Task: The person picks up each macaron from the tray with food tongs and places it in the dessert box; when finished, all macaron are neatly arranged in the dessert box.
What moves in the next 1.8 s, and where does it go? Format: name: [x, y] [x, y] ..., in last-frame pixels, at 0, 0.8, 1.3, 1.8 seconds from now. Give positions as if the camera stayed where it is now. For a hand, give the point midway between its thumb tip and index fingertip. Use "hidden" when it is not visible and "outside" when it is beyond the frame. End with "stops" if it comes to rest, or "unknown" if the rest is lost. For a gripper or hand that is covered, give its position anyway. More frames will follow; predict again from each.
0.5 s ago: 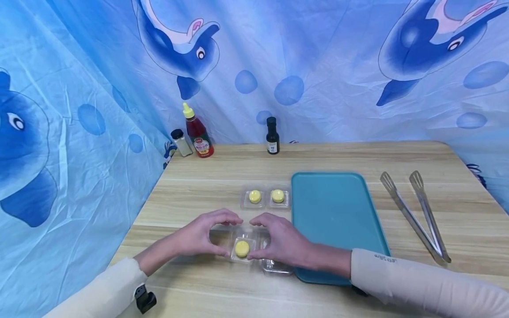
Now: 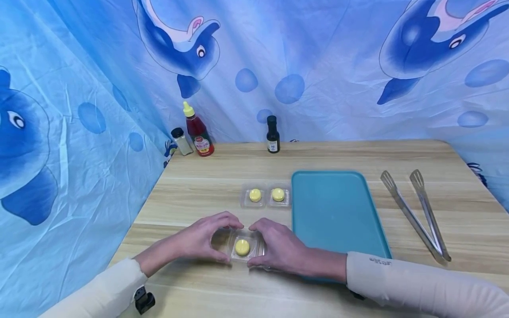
right hand: [244, 249] [244, 251] [262, 253] [265, 251]

